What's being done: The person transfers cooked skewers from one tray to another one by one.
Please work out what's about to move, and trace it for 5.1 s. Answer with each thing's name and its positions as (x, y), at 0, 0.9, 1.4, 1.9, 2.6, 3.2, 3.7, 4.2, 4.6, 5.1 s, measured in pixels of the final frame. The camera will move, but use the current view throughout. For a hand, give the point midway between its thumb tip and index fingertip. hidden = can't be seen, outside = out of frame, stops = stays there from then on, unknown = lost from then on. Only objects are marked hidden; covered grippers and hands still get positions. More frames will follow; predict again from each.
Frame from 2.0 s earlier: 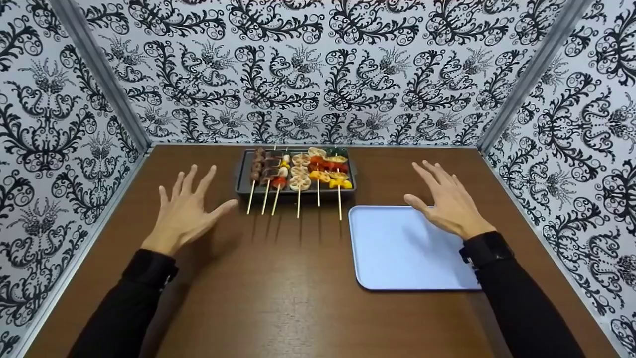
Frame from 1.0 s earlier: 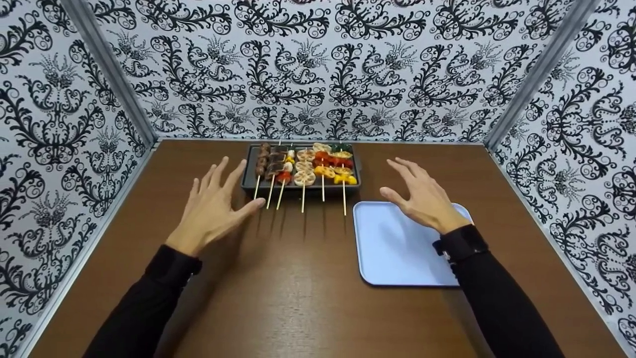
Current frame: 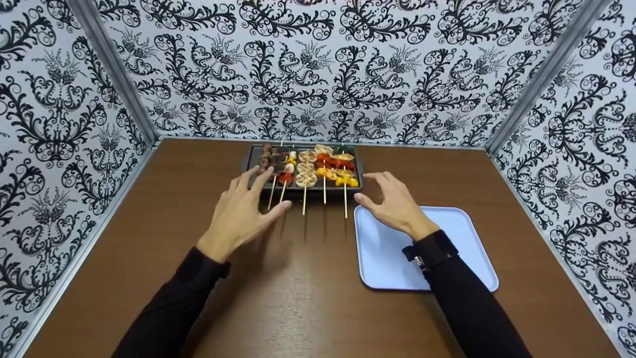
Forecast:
skewer with green, red and yellow peppers: (344, 172) (344, 172) (344, 172) (344, 171) (344, 171) (346, 171) (356, 169) (372, 175) (388, 179) (406, 190)
left hand: (281, 189) (293, 194) (301, 199) (308, 203) (306, 203) (313, 207) (327, 219) (340, 234) (353, 242) (362, 242)
right hand: (363, 188) (348, 196) (347, 200) (346, 202) (346, 201) (349, 199) (359, 201) (376, 209) (392, 215) (411, 226)

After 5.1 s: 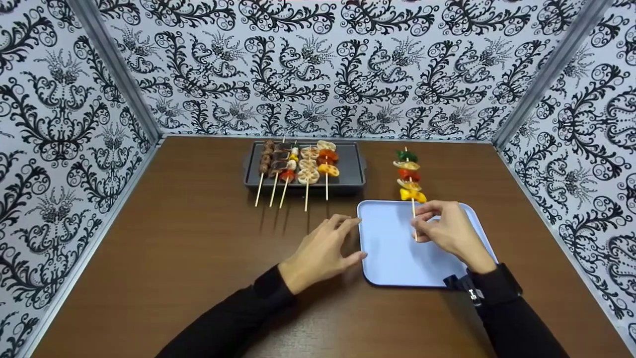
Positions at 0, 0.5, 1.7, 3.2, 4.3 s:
skewer with green, red and yellow peppers: (409, 186) (428, 197) (459, 224) (467, 240) (468, 240)
right hand: (415, 222) (433, 233) (468, 258) (480, 276) (479, 229)

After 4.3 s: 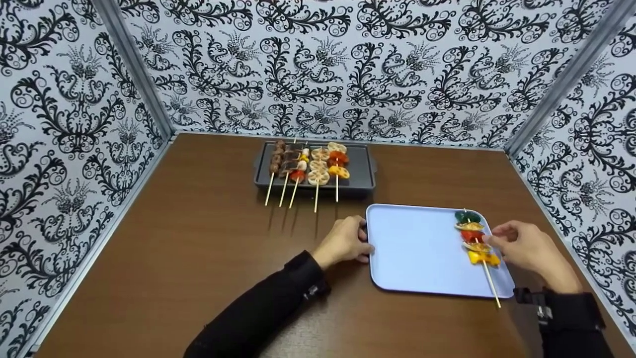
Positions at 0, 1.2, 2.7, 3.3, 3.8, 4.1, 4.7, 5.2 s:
skewer with lotus slice, red and orange pieces: (338, 164) (338, 164) (338, 164) (338, 163) (338, 164) (341, 166) (342, 167) (352, 172)
left hand: (371, 241) (372, 240) (344, 181) (340, 187) (342, 189) (344, 190) (345, 192) (354, 201)

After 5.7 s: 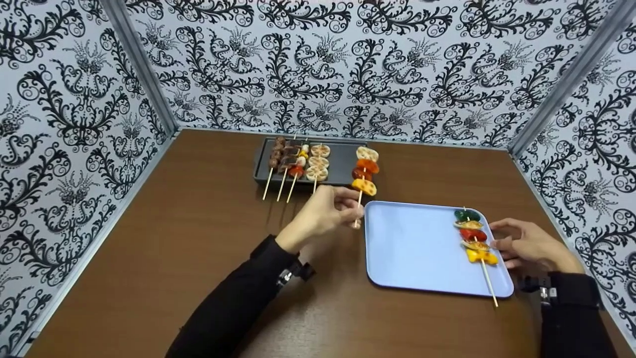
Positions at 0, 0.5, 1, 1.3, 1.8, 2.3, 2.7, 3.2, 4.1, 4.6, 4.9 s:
skewer with lotus slice, red and orange pieces: (365, 175) (383, 188) (399, 204) (412, 216) (424, 229) (436, 238) (446, 240) stops
left hand: (364, 208) (382, 222) (398, 238) (413, 250) (427, 262) (443, 273) (459, 281) (463, 287) (440, 258) (418, 236) (400, 218)

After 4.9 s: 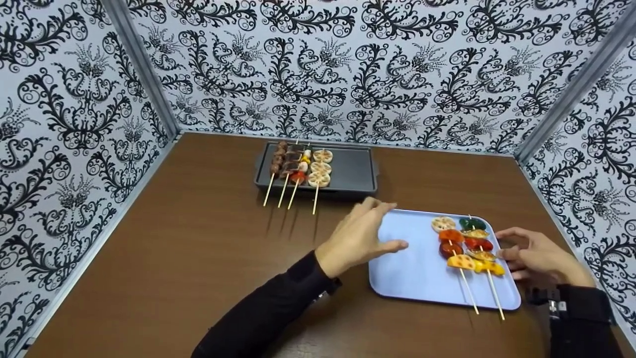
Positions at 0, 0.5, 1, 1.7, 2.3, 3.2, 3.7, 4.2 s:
lotus root slice skewer: (320, 173) (320, 173) (320, 173) (320, 173) (321, 173) (323, 176) (328, 172) (337, 173)
left hand: (404, 227) (376, 207) (337, 194) (321, 195) (319, 205) (324, 209) (330, 205) (337, 207)

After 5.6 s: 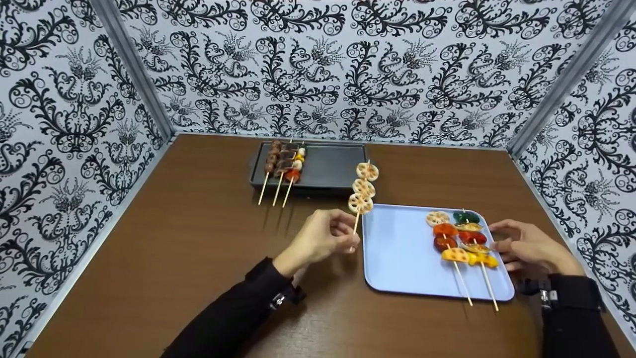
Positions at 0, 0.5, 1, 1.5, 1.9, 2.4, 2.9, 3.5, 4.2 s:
lotus root slice skewer: (363, 195) (380, 211) (393, 224) (402, 230) (406, 230) (411, 233) (420, 240) (424, 241) (429, 242)
left hand: (359, 235) (375, 251) (389, 262) (400, 266) (407, 265) (416, 270) (426, 278) (431, 280) (437, 282)

